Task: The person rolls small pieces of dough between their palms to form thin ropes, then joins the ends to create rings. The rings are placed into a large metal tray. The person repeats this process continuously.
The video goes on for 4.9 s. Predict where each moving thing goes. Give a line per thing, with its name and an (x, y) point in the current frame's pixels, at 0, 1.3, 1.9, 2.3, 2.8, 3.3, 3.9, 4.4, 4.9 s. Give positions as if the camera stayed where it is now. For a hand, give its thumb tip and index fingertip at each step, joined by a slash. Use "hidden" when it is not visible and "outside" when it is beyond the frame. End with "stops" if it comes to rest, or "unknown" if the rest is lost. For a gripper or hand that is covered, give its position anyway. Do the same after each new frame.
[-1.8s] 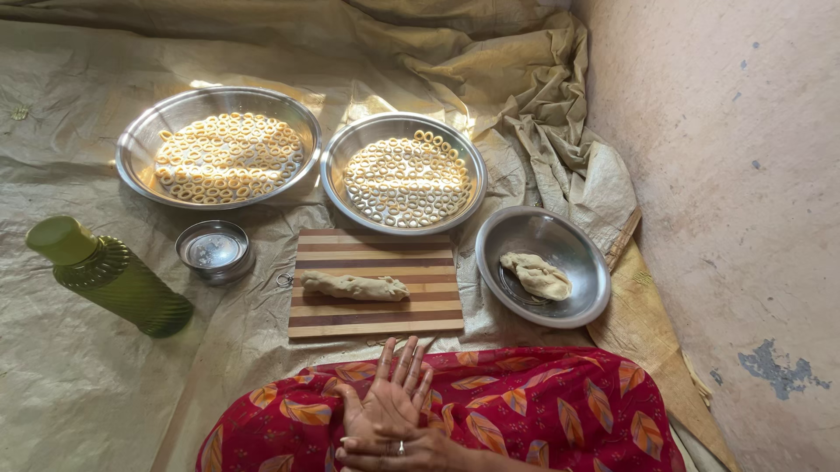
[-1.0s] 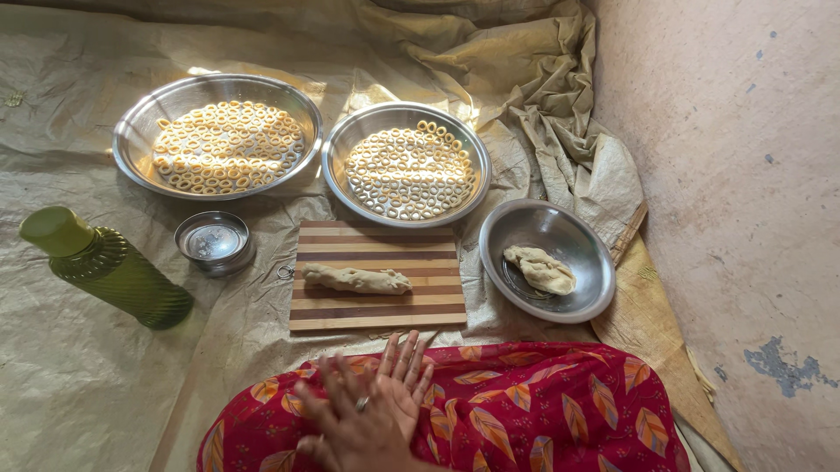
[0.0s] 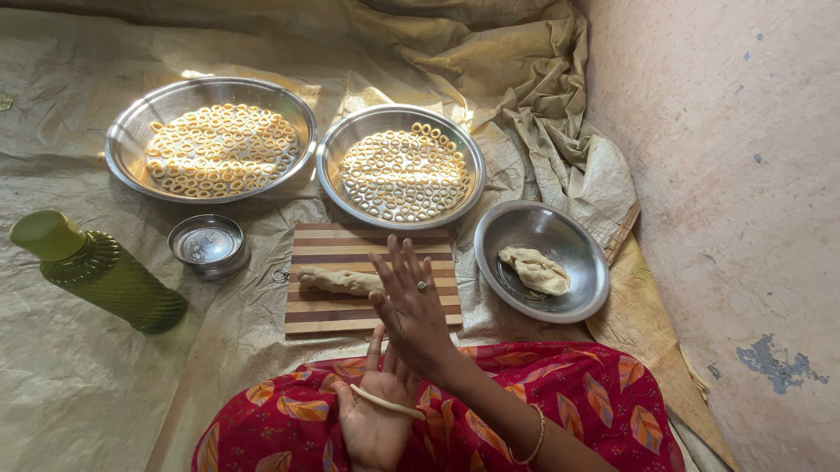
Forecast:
small dough piece: (387, 403) hidden (385, 381) (420, 361) (425, 353) (420, 365) (423, 363) (423, 365) (405, 364)
left hand: (325, 378)/(382, 329) (340, 370)/(389, 329) (328, 376)/(376, 322) (399, 359)/(422, 351) (408, 372)/(413, 366) (417, 375)/(418, 362) (424, 377)/(424, 361) (429, 377)/(424, 363) (394, 361)/(407, 360)
right hand: (370, 315)/(370, 270) (304, 438)/(283, 377) (403, 378)/(396, 344) (442, 358)/(435, 348) (448, 351)/(445, 346) (433, 366)/(431, 370) (433, 365)/(431, 370) (434, 368)/(434, 373) (420, 327)/(408, 323)

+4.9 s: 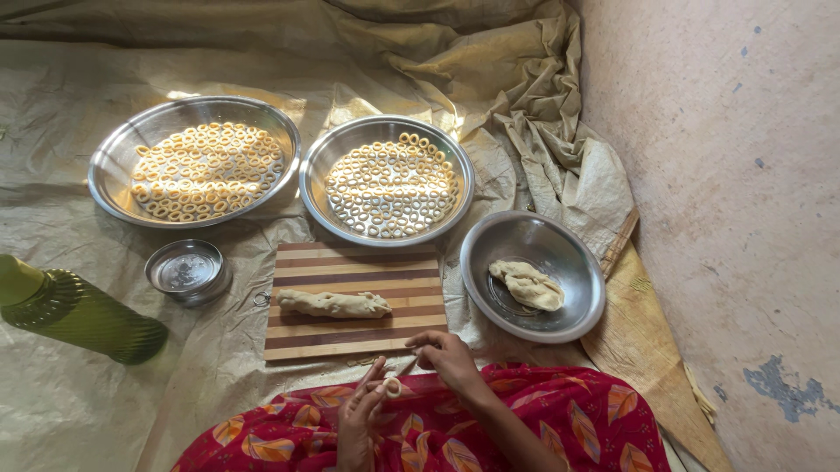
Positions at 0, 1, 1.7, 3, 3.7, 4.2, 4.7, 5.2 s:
small dough piece: (392, 387) (388, 375) (385, 386) (390, 378) (397, 375) (372, 404) hidden hidden
left hand: (381, 384)/(394, 383) (384, 386)/(391, 377) (373, 382)/(383, 371) (374, 377)/(392, 365) (387, 384)/(387, 368) (349, 378)/(379, 350) (337, 393)/(402, 355) (334, 398)/(371, 360)
right hand: (408, 347)/(397, 343) (388, 371)/(382, 362) (399, 309)/(375, 297) (396, 370)/(385, 367) (405, 379)/(402, 371) (389, 401)/(386, 390) (372, 365)/(376, 331) (321, 400)/(327, 351)

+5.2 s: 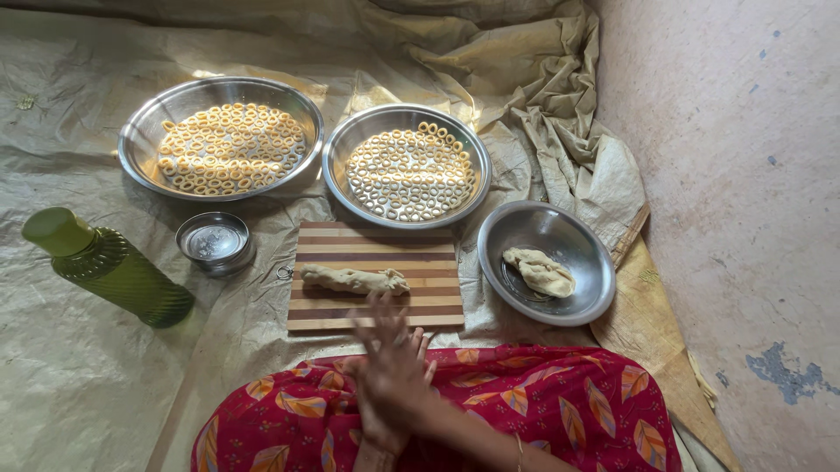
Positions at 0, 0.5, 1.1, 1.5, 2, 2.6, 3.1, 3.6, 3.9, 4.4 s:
small dough piece: hidden hidden hidden (388, 379) (384, 379) (378, 378) (392, 390) (407, 403) hidden hidden
left hand: (351, 370)/(389, 336) (336, 372)/(379, 330) (345, 354)/(397, 319) (340, 359)/(395, 324) (337, 357)/(399, 314) (338, 359)/(396, 313) (335, 357)/(399, 313) (363, 355)/(436, 336) (368, 348)/(413, 321) (353, 354)/(407, 323)
right hand: (343, 368)/(350, 323) (336, 415)/(331, 372) (353, 333)/(361, 294) (380, 308)/(386, 285) (391, 446)/(375, 379) (392, 426)/(390, 373) (389, 452)/(376, 386) (391, 338)/(407, 293) (314, 400)/(323, 340) (343, 335)/(360, 287)

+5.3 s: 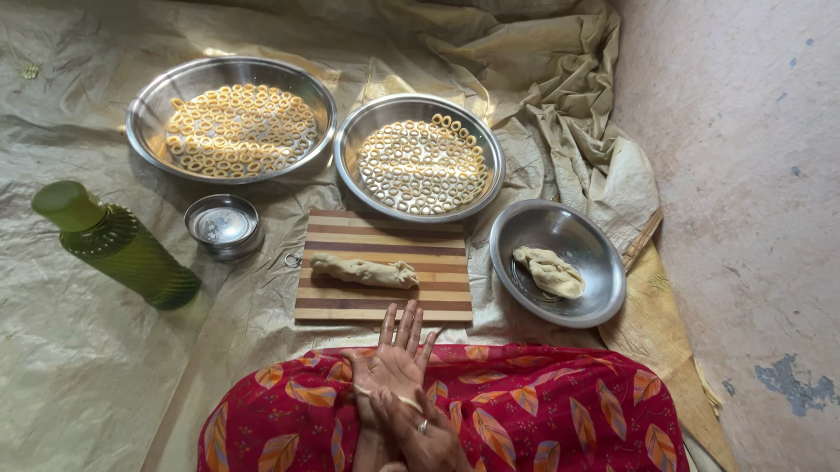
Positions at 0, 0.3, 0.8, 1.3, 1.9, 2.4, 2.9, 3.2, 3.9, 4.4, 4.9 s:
small dough piece: (390, 397) (381, 398) (385, 375) (383, 376) (389, 305) (440, 284) (443, 283) (432, 290) (437, 298) (445, 297) (434, 290)
left hand: (333, 348)/(395, 303) (330, 347)/(391, 304) (332, 344)/(399, 301) (334, 348)/(398, 301) (348, 266)/(400, 242) (418, 281)/(438, 286) (436, 302)/(437, 306) (428, 300)/(425, 300) (432, 300)/(432, 289) (435, 308)/(435, 301) (427, 303)/(422, 287)
right hand: (378, 422)/(383, 372) (387, 419)/(395, 375) (412, 441)/(426, 363) (408, 441)/(427, 359) (419, 322)/(420, 309) (454, 285)/(453, 284) (462, 285)/(452, 279) (448, 296)/(445, 290) (444, 300)/(438, 300) (459, 287)/(447, 297) (449, 299)/(445, 301)

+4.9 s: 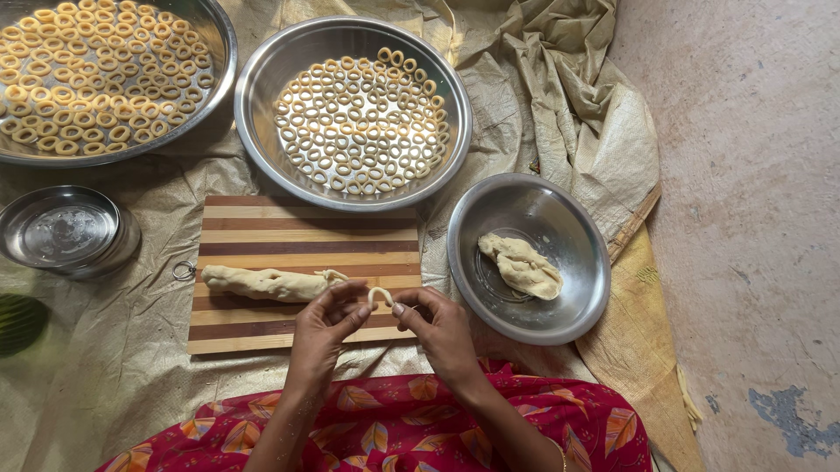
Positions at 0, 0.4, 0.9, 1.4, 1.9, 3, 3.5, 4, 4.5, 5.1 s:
small dough piece: (379, 295) (376, 309) (382, 311) (382, 311) (381, 308) hidden hidden hidden (327, 315) (315, 344)
left hand: (370, 313)/(366, 287) (372, 311)/(364, 280) (376, 315)/(381, 281) (383, 321)/(376, 283) (379, 318)/(369, 283) (380, 309)/(381, 276) (344, 319)/(380, 288) (339, 320)/(398, 304) (248, 292)/(332, 244) (264, 289)/(350, 250)
right hand: (396, 310)/(392, 308) (384, 317)/(382, 325) (388, 315)/(381, 316) (391, 310)/(394, 311) (390, 309)/(388, 302) (396, 292)/(393, 282) (317, 354)/(304, 312) (361, 307)/(381, 249) (350, 314)/(342, 266) (323, 400)/(309, 336)

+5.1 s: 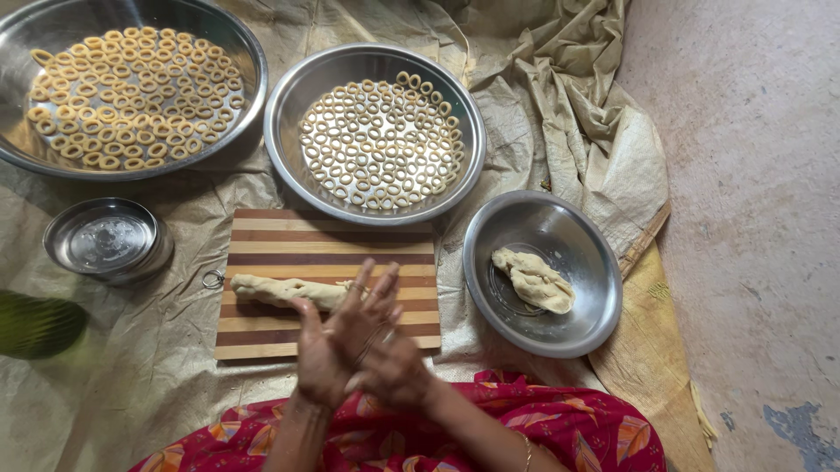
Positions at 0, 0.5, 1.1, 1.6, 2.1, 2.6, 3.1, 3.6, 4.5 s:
small dough piece: (335, 352) (325, 374) (365, 326) (398, 286) (341, 332) (335, 329) (330, 327) (325, 324) (389, 289)
left hand: (289, 297)/(369, 263) (289, 297)/(374, 264) (294, 295)/(383, 265) (296, 293)/(392, 266) (278, 293)/(366, 255) (358, 314)/(428, 301) (346, 317)/(415, 307) (250, 307)/(314, 250) (377, 308)/(383, 302)
right hand: (343, 407)/(330, 344) (344, 429)/(320, 383) (345, 401)/(323, 363) (412, 306)/(402, 257) (337, 404)/(310, 356) (403, 323)/(408, 255) (379, 307)/(380, 290) (355, 322)/(352, 287) (397, 284)/(396, 276)

